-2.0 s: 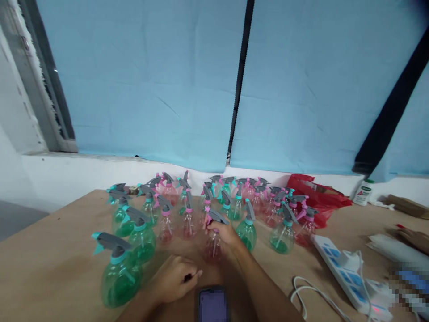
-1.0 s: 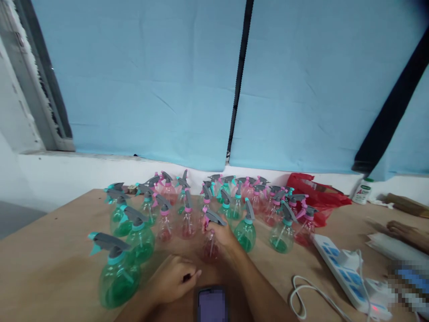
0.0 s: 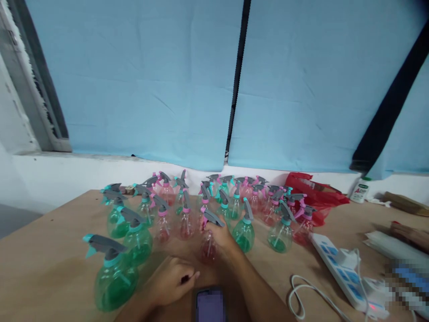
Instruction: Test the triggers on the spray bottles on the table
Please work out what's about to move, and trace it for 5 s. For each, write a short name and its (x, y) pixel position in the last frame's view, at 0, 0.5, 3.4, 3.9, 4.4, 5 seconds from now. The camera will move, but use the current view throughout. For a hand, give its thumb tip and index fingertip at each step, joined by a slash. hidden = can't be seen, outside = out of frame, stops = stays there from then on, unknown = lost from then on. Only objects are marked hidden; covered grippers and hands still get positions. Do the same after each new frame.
pink spray bottle: (210, 241) (209, 240) (64, 311) stops
green spray bottle: (115, 274) (115, 274) (128, 274) (196, 235) (210, 244) (214, 246)
right hand: (206, 227)/(203, 225) (201, 226)/(197, 222) (121, 254)/(129, 248) (205, 203)/(209, 211) (209, 221)/(215, 223) (208, 227)/(204, 230)

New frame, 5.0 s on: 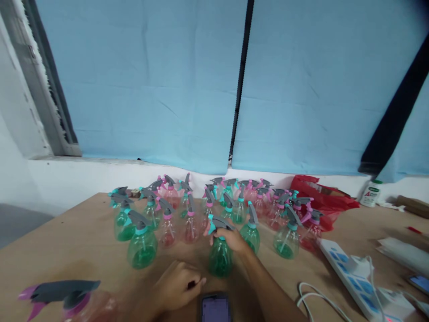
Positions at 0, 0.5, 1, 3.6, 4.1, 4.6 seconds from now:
green spray bottle: (220, 250) (216, 251) (216, 251) (129, 276) stops
green spray bottle: (142, 241) (142, 241) (142, 241) (142, 241) (140, 235) (208, 217)
right hand: (214, 231)/(210, 233) (213, 236)/(209, 236) (212, 235)/(209, 236) (133, 235)/(133, 228) (142, 225)/(144, 232) (221, 192)/(219, 192)

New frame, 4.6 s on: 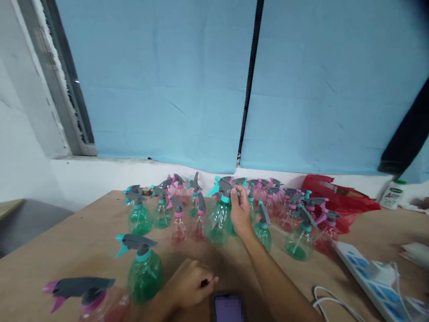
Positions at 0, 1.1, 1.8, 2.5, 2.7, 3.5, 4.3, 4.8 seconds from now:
green spray bottle: (220, 215) (235, 246) (224, 244) (224, 244) (223, 244) (222, 244) (221, 237) (171, 225)
right hand: (232, 190)/(230, 191) (217, 229)/(219, 232) (212, 223)/(211, 231) (212, 224)/(208, 226) (212, 224)/(207, 225) (215, 226)/(207, 223) (224, 216)/(225, 227) (176, 206)/(180, 218)

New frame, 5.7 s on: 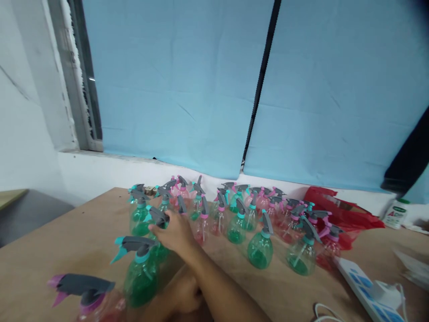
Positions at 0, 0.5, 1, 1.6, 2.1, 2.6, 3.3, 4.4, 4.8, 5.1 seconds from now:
pink spray bottle: (182, 206) (183, 221) (201, 232) (228, 248) (227, 249) (225, 250) (225, 250) (227, 242) (189, 213) (182, 224)
left hand: (207, 292)/(217, 284) (208, 290)/(201, 299) (213, 284)/(202, 295) (215, 281)/(202, 292) (214, 280)/(202, 291) (215, 279)/(202, 291) (215, 280)/(202, 291) (214, 281)/(202, 295) (212, 282)/(202, 296) (207, 286)/(201, 298)
right hand: (153, 225)/(161, 221) (184, 206)/(184, 209) unknown

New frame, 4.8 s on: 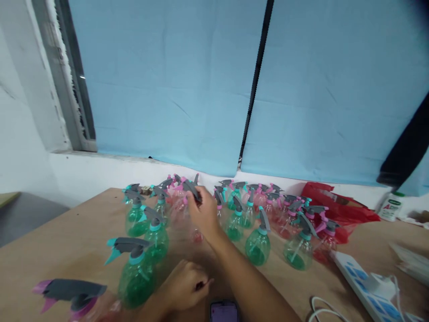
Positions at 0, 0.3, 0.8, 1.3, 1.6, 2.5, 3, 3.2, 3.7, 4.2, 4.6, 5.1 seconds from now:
pink spray bottle: (184, 213) (178, 224) stops
pink spray bottle: (198, 232) (198, 232) (198, 222) (211, 234) (215, 240) (220, 242) (219, 243) (218, 243) (218, 243) (208, 235) (199, 225) (201, 224)
right hand: (190, 194)/(189, 193) (175, 207)/(175, 205) (194, 197)/(197, 191) (205, 217)/(204, 213) (206, 226)/(203, 222) (212, 229)/(204, 225) (212, 229)/(205, 224) (213, 229)/(205, 225) (212, 229)/(205, 226) (206, 224)/(207, 215) (196, 218)/(202, 206) (217, 201)/(212, 200)

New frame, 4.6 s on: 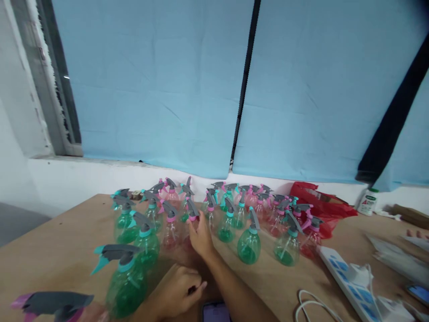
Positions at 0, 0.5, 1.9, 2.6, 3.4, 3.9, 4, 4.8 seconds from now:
pink spray bottle: (211, 215) (209, 215) (225, 246) stops
right hand: (189, 222)/(195, 210) (209, 205)/(205, 204) (220, 225)/(221, 216) (213, 234)/(206, 233) (212, 235)/(203, 232) (211, 235)/(201, 232) (211, 234)/(203, 233) (211, 230)/(206, 229)

